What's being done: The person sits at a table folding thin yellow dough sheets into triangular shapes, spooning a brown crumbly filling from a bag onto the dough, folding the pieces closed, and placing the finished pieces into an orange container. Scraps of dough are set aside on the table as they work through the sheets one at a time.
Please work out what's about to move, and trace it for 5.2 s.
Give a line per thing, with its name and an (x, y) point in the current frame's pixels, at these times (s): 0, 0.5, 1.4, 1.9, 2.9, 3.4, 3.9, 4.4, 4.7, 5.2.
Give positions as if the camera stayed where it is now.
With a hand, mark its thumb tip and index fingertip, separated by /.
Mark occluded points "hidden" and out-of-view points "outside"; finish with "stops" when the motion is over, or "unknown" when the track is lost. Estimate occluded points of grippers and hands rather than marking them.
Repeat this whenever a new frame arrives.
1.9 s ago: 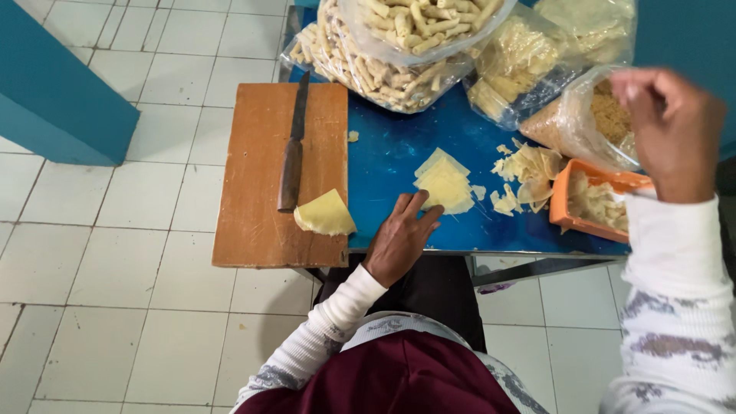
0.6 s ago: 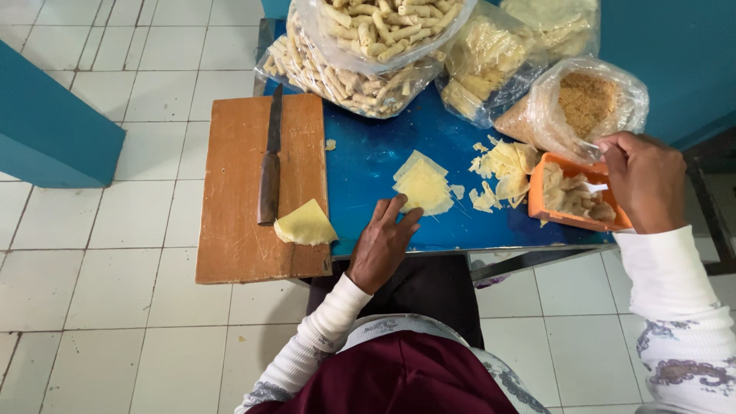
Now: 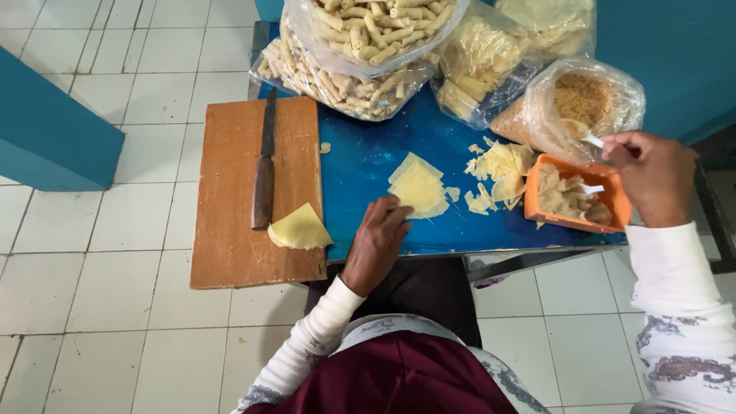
white plastic spoon: (585, 136) (463, 176) (460, 178) (585, 144) stops
thin yellow dough sheet: (419, 189) (419, 189) (419, 189) (419, 189) (419, 184) (419, 179) (420, 181) (419, 179) (419, 178) (423, 171)
left hand: (408, 225)/(409, 209) (403, 214)/(392, 209) (396, 212)/(396, 208) (401, 208)/(401, 204) (421, 219)/(414, 195) (412, 195)/(414, 196) (419, 206)/(415, 200) (415, 194)/(412, 193) (408, 193)/(410, 191) (402, 227)/(414, 201)
right hand: (611, 145)/(608, 144) (491, 183)/(484, 176) (499, 189)/(493, 184) (512, 162)/(506, 156) (440, 208)/(435, 201) (431, 192)/(429, 186) (428, 204)/(426, 195) (426, 196)/(427, 188) (425, 199)/(425, 189) (439, 193)/(417, 167)

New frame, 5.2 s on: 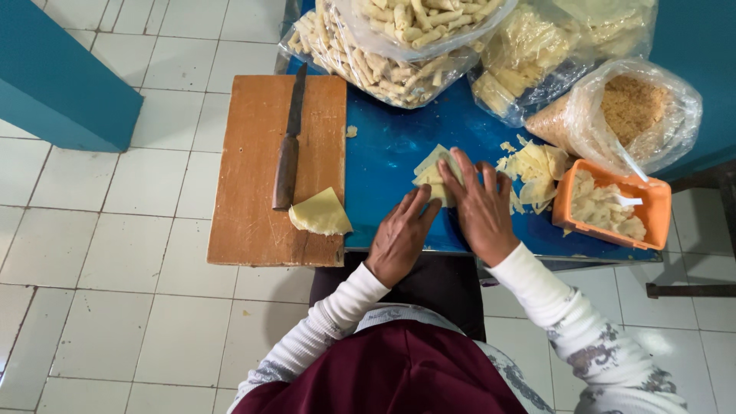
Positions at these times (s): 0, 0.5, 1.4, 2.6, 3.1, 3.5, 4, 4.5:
white plastic spoon: (628, 159) (628, 159) (628, 159) (624, 138) (614, 133) (463, 184) (458, 189) (640, 124)
left hand: (421, 223)/(436, 198) (424, 224)/(437, 199) (419, 221)/(437, 199) (424, 219)/(434, 199) (427, 202)/(416, 192) (429, 199)/(419, 189) (423, 196)/(416, 188) (420, 196)/(425, 192)
right hand: (461, 192)/(443, 163) (441, 166)/(436, 132) (640, 94)/(632, 93) (649, 155)/(645, 146) (640, 153)/(636, 142) (494, 189)/(490, 182) (493, 199)/(486, 189) (653, 161)/(645, 157)

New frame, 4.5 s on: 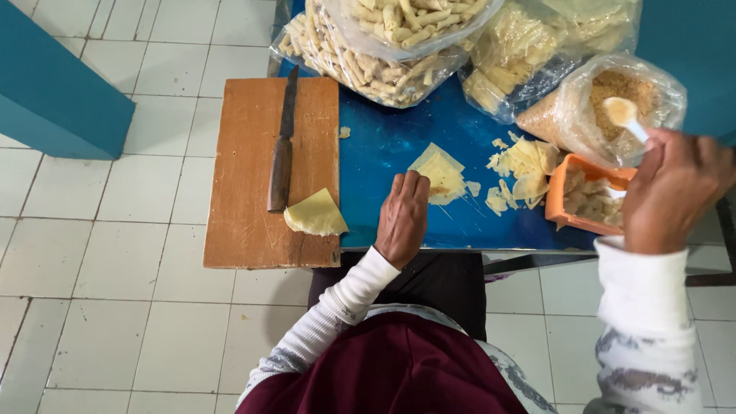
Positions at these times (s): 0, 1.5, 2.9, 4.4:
left hand: (415, 196)/(420, 192) (436, 203)/(431, 179) (430, 181)/(427, 185) (423, 188)/(431, 177)
right hand: (644, 156)/(635, 152) (452, 199)/(450, 187) (445, 187)/(445, 181) (441, 182)/(443, 177)

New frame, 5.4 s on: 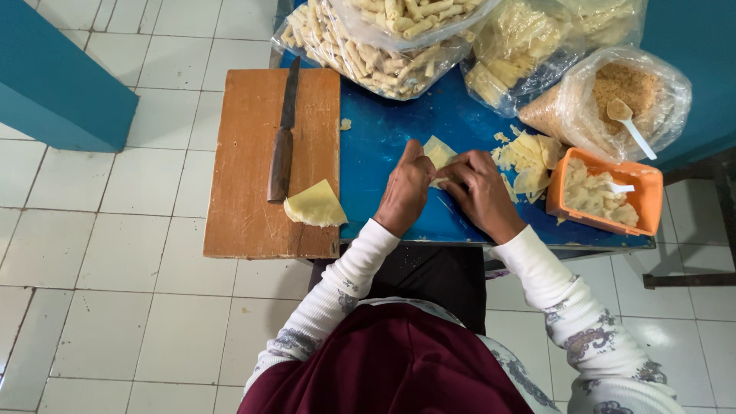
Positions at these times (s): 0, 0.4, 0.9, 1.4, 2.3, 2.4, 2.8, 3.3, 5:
thin yellow dough sheet: (438, 166) (440, 163) (439, 164) (439, 164) (442, 158) (441, 156) (444, 155) (468, 128) hidden
left hand: (428, 172)/(426, 176) (437, 177)/(429, 176) (431, 174)/(429, 175) (430, 170)/(427, 174) (426, 188)/(429, 171) (427, 190)/(427, 172) (424, 200)/(431, 177) stops
right hand: (444, 182)/(443, 173) (446, 176)/(446, 169) (446, 175)/(450, 170) (444, 178)/(446, 171) (452, 166)/(431, 139) (460, 158)/(431, 130) (440, 160)/(430, 123) (480, 129)/(467, 105) unknown

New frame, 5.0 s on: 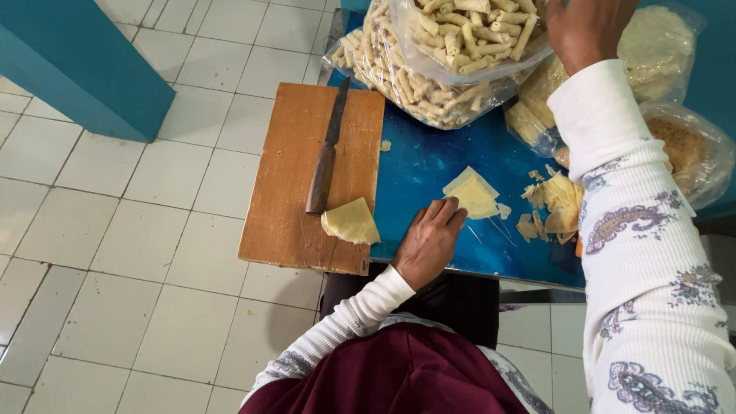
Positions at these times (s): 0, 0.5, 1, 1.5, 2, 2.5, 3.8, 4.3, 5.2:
white plastic spoon: (669, 179) (669, 179) (669, 179) (669, 179) (669, 179) (669, 179) (631, 180) (482, 204) (653, 169)
short rolled dough piece: hidden hidden hidden (501, 154) (512, 128) hidden hidden hidden hidden
left hand: (455, 227)/(463, 211) (456, 227)/(462, 212) (456, 229)/(461, 213) (456, 229)/(460, 212) (458, 230)/(461, 213) (457, 231)/(459, 216) (446, 213)/(434, 199) (446, 210)/(440, 200) (436, 207)/(443, 202)

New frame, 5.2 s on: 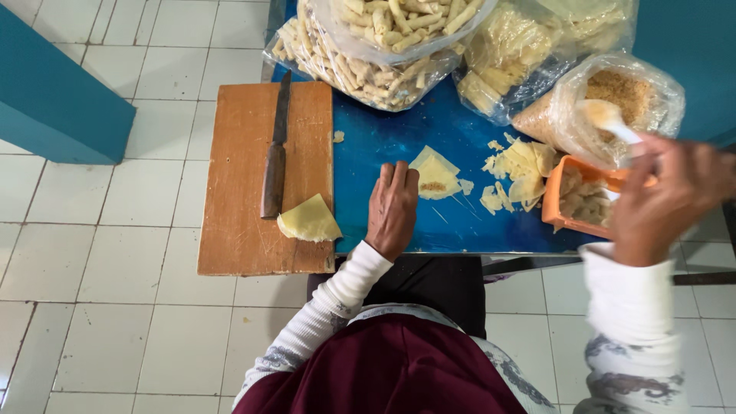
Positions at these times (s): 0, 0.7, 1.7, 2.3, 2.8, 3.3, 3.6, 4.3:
white plastic spoon: (612, 122) (620, 130) (469, 172) (595, 124) (605, 146) stops
right hand: (634, 162)/(624, 162) (659, 144)/(656, 138) (498, 173)/(497, 169) (611, 160)/(601, 158) (466, 185)/(465, 180) (451, 189)/(457, 183) (446, 186)/(431, 173) (452, 187)/(419, 159)

